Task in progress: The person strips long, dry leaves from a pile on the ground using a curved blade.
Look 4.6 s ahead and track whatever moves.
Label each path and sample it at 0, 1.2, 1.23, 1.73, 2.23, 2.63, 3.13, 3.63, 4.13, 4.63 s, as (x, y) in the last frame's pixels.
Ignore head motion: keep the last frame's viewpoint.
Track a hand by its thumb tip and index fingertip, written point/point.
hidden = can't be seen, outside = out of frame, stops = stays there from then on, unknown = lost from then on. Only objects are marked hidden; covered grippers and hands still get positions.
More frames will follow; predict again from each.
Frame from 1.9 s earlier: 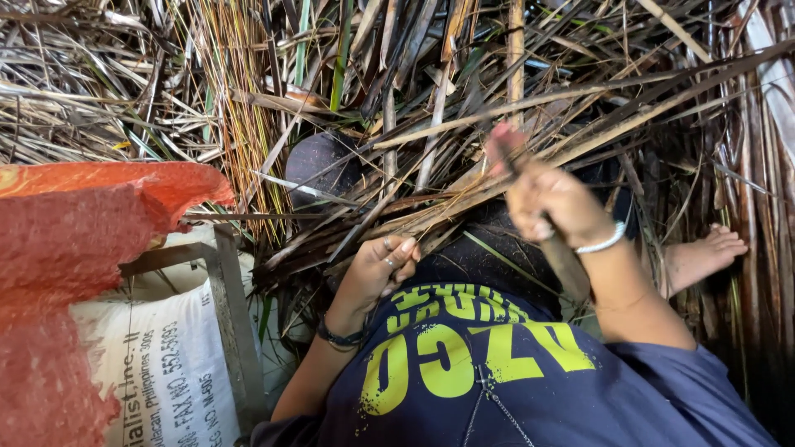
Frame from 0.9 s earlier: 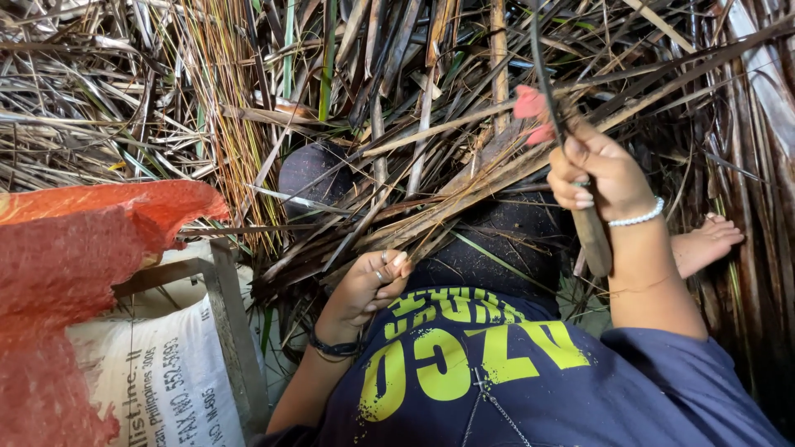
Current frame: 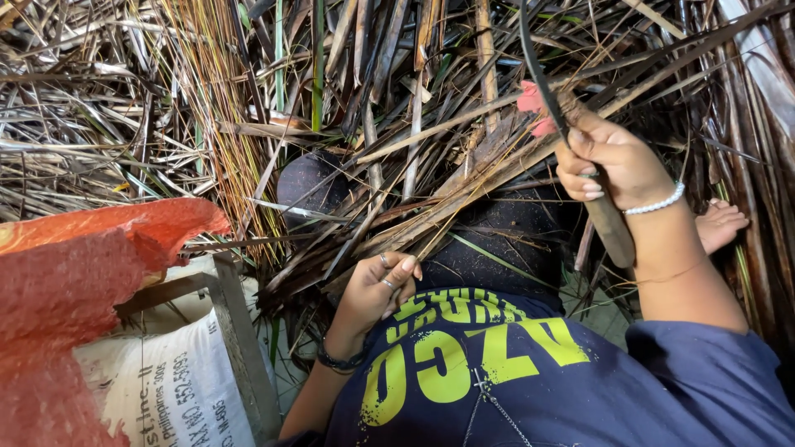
curved knife with wooden handle: (568, 137) (589, 124) (596, 121) (546, 150) (590, 122) (596, 82) (586, 101) (450, 250) (512, 168) (478, 244)
long dry leaf with thin tan midrib: (487, 178) (497, 170) (500, 168) (491, 181) (486, 173) (489, 178) (323, 213) (333, 205) (403, 225) (397, 256)
left hand: (410, 262)/(420, 280) (411, 264)/(418, 286) (410, 264)/(417, 286) (421, 266)/(427, 284) (406, 275)/(407, 298) (401, 279)/(401, 302) (190, 276)/(202, 277) (288, 433)/(313, 389) (290, 309)/(302, 298) (300, 304)/(310, 292)
right hand: (569, 140)/(539, 129) (590, 120)/(564, 85) (596, 116)/(572, 79) (547, 157)/(521, 152) (577, 107)/(588, 112) (591, 74)/(570, 48) (586, 88)/(589, 108) (473, 266)/(416, 256) (515, 160)/(480, 142) (464, 231)/(447, 256)

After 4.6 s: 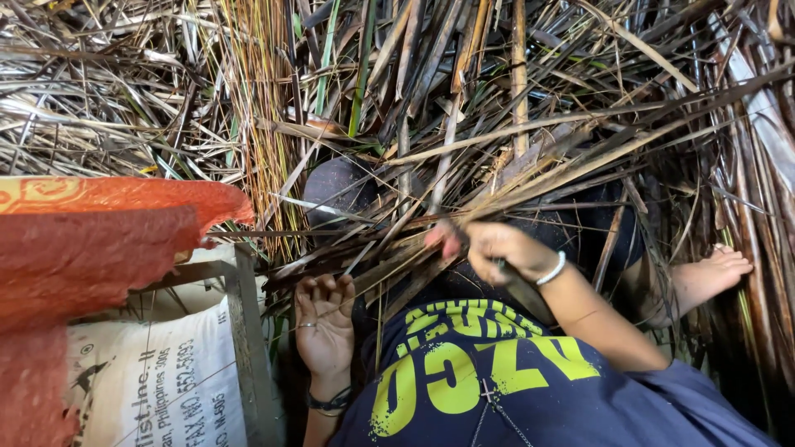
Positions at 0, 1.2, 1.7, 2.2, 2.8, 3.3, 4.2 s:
curved knife with wooden handle: (484, 255) (487, 227) (512, 211) (478, 243) (501, 241) (513, 233) (533, 188)
long dry leaf with thin tan midrib: (404, 258) (481, 230) (488, 219) (477, 241) (475, 240) (472, 229) (265, 306)
left hand: (302, 297)/(314, 286) (450, 267)/(465, 264) (461, 258)/(473, 267) (451, 266)/(455, 281) (451, 265)/(457, 283) (440, 272)/(441, 282) outside
right hand: (472, 240)/(453, 263) (498, 230)/(476, 227) (522, 218)/(510, 217) (491, 242)/(470, 236) (503, 233)/(487, 223) (501, 228)/(474, 205) (533, 170)/(539, 179)

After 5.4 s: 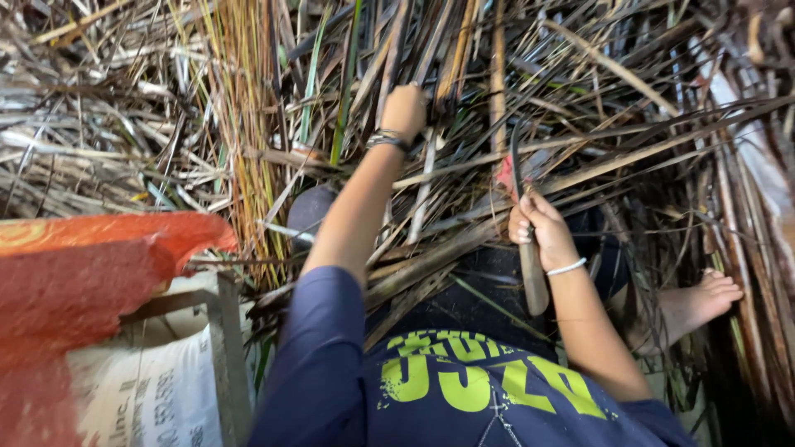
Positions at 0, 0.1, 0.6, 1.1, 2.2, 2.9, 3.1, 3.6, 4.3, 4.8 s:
curved knife with wooden handle: (523, 214) (524, 213) (522, 213) (519, 210) (451, 246) (458, 242) (453, 245) (450, 252) (503, 192) (456, 206)
long dark brown dry leaf: (425, 52) (425, 52) (419, 36) (428, 65) (516, 134) (503, 131) (517, 133) (537, 141) (542, 126) (542, 102)
left hand: (415, 98)/(416, 103) (436, 96)/(427, 100) (407, 64)/(412, 61) (413, 161)/(417, 154) (435, 246)/(431, 259) (447, 248)/(437, 262) (451, 249)/(441, 271) (444, 266)/(430, 273) (414, 259)/(405, 281) (439, 256)/(432, 231)
right hand: (521, 198)/(524, 208) (523, 195)/(525, 207) (521, 194)/(524, 206) (520, 201)/(515, 212) (466, 252)/(441, 245) (480, 250)/(451, 238) (476, 252)/(456, 253) (469, 260)/(459, 269) (503, 206)/(499, 212) (461, 206)/(461, 221)

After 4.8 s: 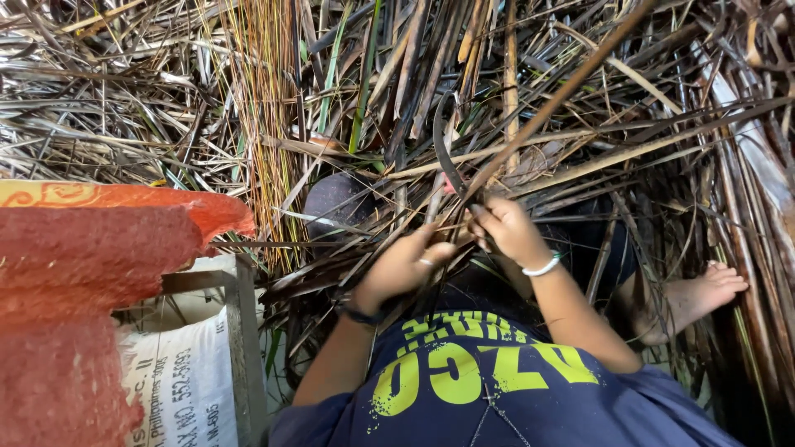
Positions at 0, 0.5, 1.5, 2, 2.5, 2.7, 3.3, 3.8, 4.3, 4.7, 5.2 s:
curved knife with wooden handle: (470, 202) (512, 180) (754, 152) (526, 216) (578, 178) (600, 176) (458, 225) (460, 225) (465, 226) (459, 232) (469, 224)
long dark brown dry leaf: (556, 102) (565, 111) (541, 189) (547, 184) (549, 185) (557, 182) (550, 110) (550, 114) (569, 135) (562, 148) (566, 131)
left hand: (454, 250)/(446, 227) (404, 262)/(412, 243) (338, 310)/(339, 304) (437, 247)/(438, 239) (412, 255)/(414, 236) (406, 248)/(409, 228) (445, 243)/(444, 225) (436, 238)/(443, 219) (439, 237)/(444, 225) (444, 240)/(449, 240) (431, 250)/(441, 230)
right hand: (475, 203)/(475, 217) (518, 181)/(513, 188) (777, 107)/(767, 117) (526, 222)/(523, 198) (585, 176)/(572, 218) (611, 168)/(597, 198) (466, 233)/(446, 222) (465, 232)/(442, 217) (474, 233)/(458, 232) (474, 243)/(451, 232) (482, 233)/(466, 233)

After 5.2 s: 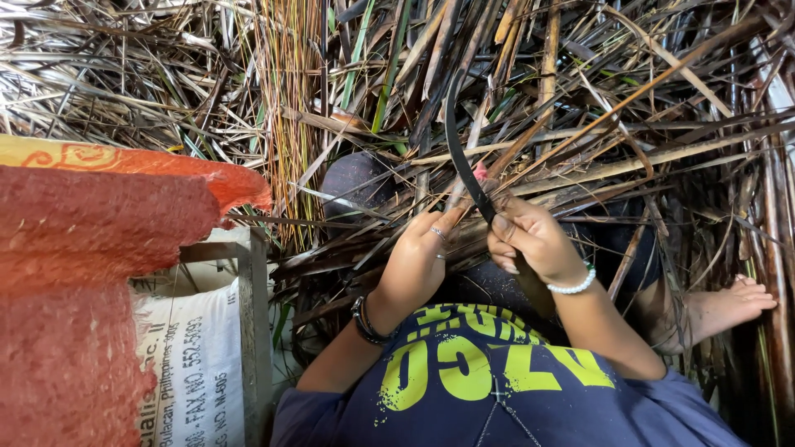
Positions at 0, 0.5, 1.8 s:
curved knife with wooden handle: (487, 209) (474, 220) (477, 223)
long dark brown dry leaf: (602, 118) (590, 154) (590, 167)
left hand: (446, 232)/(458, 212) (447, 238)/(455, 232) (446, 243)/(451, 264)
right hand: (500, 219)/(483, 218) (484, 233)/(468, 227) (490, 234)/(471, 225)

